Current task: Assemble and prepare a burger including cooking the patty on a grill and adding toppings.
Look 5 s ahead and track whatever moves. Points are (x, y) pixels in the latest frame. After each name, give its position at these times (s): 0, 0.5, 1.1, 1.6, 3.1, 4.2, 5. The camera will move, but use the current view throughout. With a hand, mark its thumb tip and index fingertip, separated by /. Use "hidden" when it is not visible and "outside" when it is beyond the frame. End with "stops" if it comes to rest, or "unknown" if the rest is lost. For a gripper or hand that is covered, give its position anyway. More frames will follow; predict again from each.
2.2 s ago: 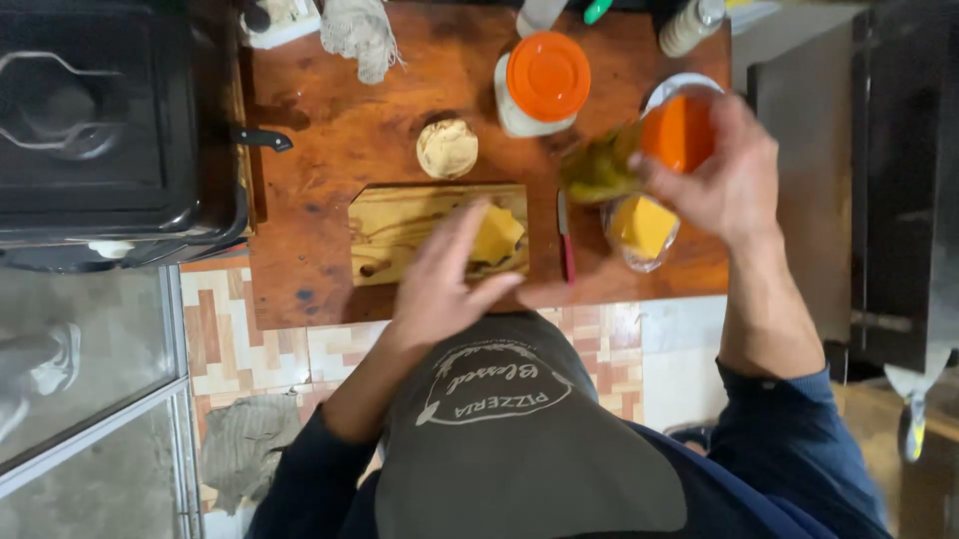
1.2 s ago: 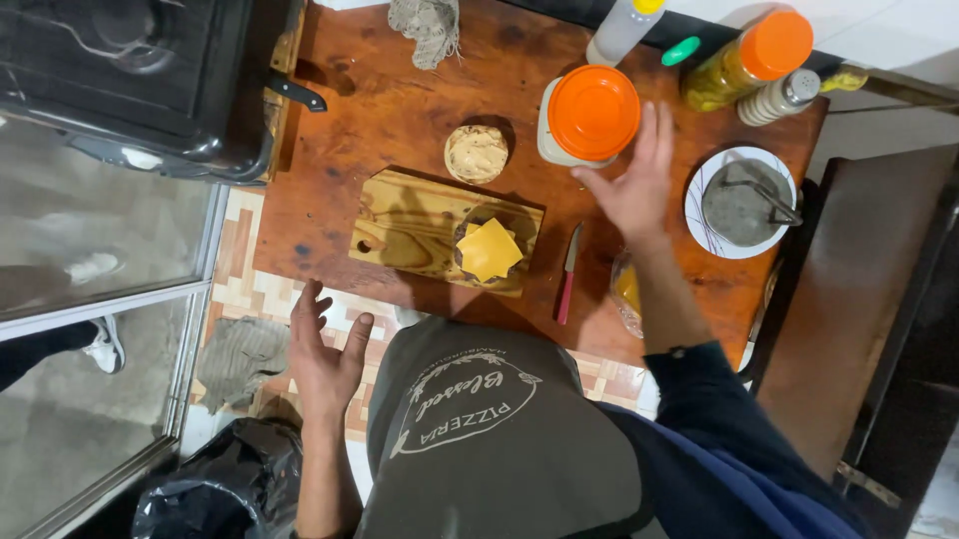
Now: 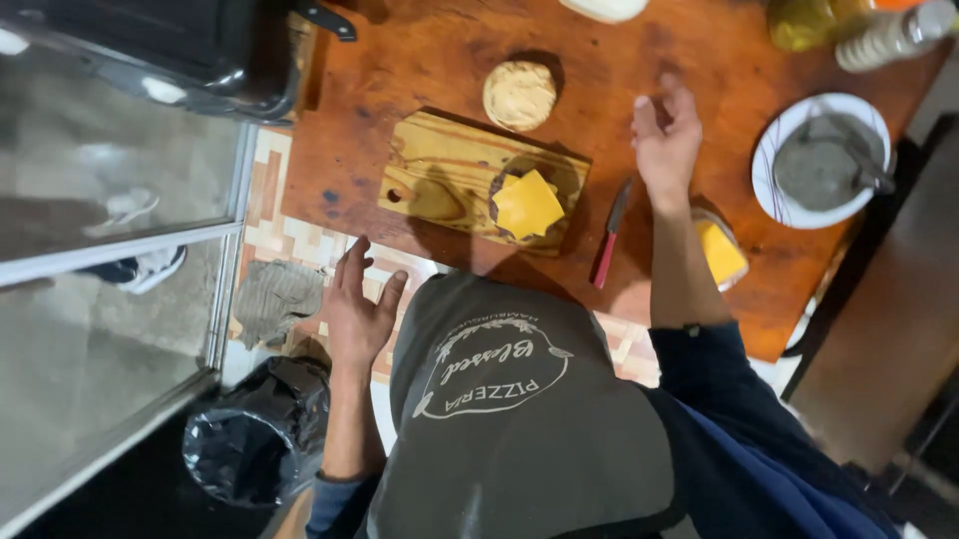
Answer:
top burger bun: (518, 94) (518, 94) (520, 147) (540, 248) (529, 241) (564, 259) (564, 259)
cheese slices in plastic wrap: (719, 252) (719, 252) (719, 252) (719, 252) (719, 252) (719, 252) (731, 268)
left hand: (403, 274)/(364, 239) (475, 162)/(477, 153) (490, 133)/(492, 127) (515, 237)/(523, 222) (528, 241)/(534, 211) (479, 233)/(466, 191) (655, 287)/(652, 265)
right hand: (642, 103)/(662, 80) (655, 198)/(643, 218) (567, 134)/(563, 130) (581, 258)/(580, 251) (555, 250)/(561, 228) (637, 270)/(649, 257) (754, 303)/(755, 308)

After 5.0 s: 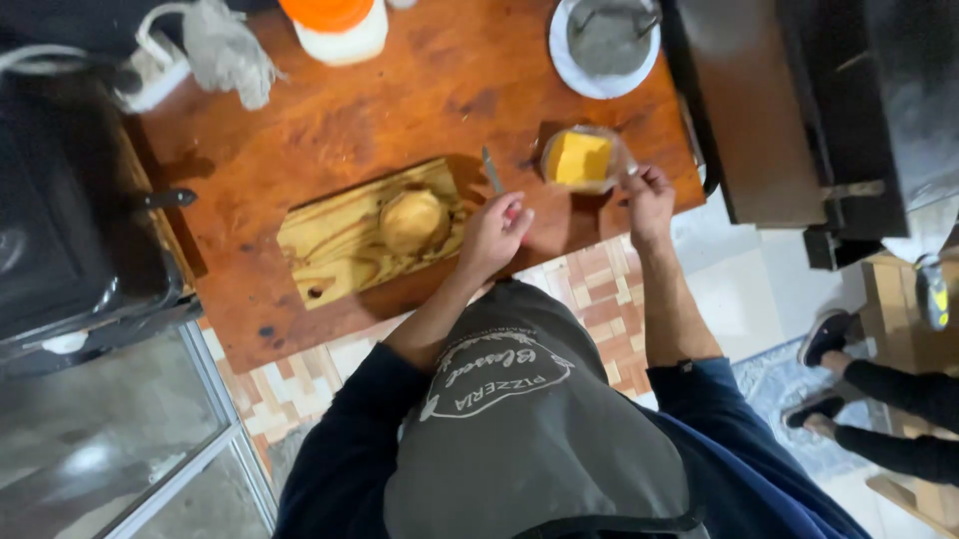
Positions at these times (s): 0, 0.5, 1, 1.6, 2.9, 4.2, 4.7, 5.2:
top burger bun: (414, 220) (414, 220) (414, 220) (414, 220) (414, 220) (414, 220) (414, 220) (442, 216)
burger base with patty and cheese: (399, 247) (399, 247) (399, 247) (399, 247) (399, 247) (399, 247) (399, 247) (446, 216)
cheese slices in plastic wrap: (581, 159) (572, 167) (563, 165) (550, 174) (549, 175) (414, 45) (440, 55) (440, 55)
red-handled knife: (498, 187) (498, 187) (498, 187) (498, 187) (498, 187) (498, 187) (506, 209) (618, 221)
wooden cutting board: (375, 231) (375, 231) (375, 231) (375, 231) (375, 231) (375, 231) (375, 231) (407, 221)
left hand: (532, 212)/(522, 199) (531, 167)/(529, 165) (539, 163)/(521, 145) (520, 228)/(515, 209) (519, 198)/(514, 210) (412, 398)/(400, 389) (336, 320)/(308, 316) (351, 270)/(332, 262)
right hand: (625, 173)/(628, 176) (610, 168)/(614, 167) (526, 242)/(532, 241) (530, 227)/(529, 235) (535, 202)/(544, 202) (438, 64)/outside (520, 225)/(543, 211) (622, 239)/(638, 242)

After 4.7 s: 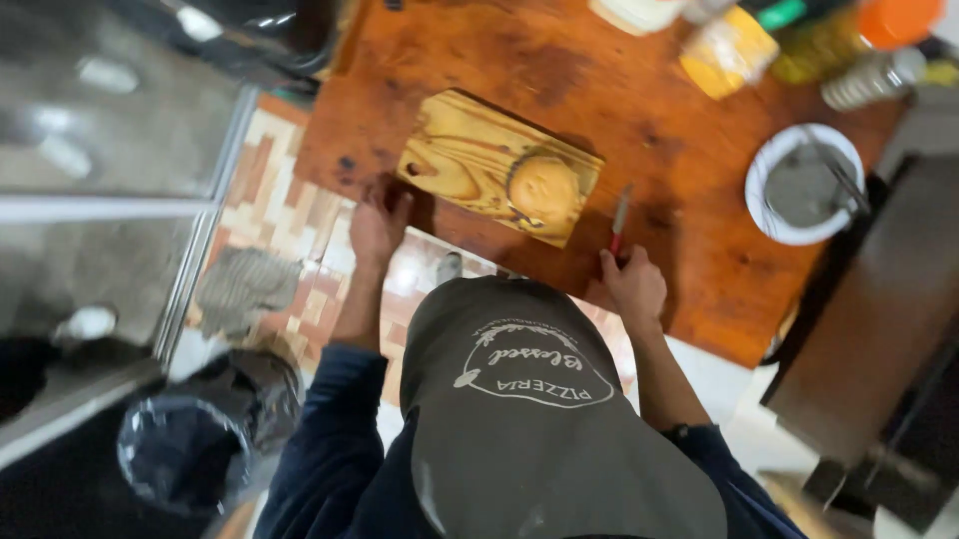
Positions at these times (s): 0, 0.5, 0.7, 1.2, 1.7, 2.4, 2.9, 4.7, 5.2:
top burger bun: (544, 189) (587, 196) (591, 197) (641, 226) (714, 287) (670, 366) stops
burger base with patty and cheese: (536, 195) (570, 199) (573, 199) (603, 222) (645, 264) (750, 374) stops
red-handled knife: (617, 234) (694, 316) (701, 326) (732, 305) (765, 305) (715, 373) (715, 373) hidden hidden
wooden cutting board: (501, 166) (532, 176) (536, 176) (569, 199) (613, 237) (730, 337) stops
clear plastic bag: hidden hidden hidden hidden hidden hidden (462, 257) (538, 235) (558, 247)
left hand: (411, 202)/(392, 180) (448, 175)/(439, 156) (450, 175)/(443, 155) (482, 193)/(477, 175) (529, 223)/(523, 207) (428, 299)/(430, 295) (518, 366)/(513, 375) (548, 262)/(551, 259) (511, 244)/(510, 245)
right hand: (602, 255)/(627, 260) (666, 333)/(673, 345) (671, 345)/(678, 355) (683, 320)/(695, 331) (700, 306)/(708, 315) (634, 375)/(634, 374) (530, 356)/(494, 401) (568, 238)/(564, 245) (602, 250)/(597, 248)

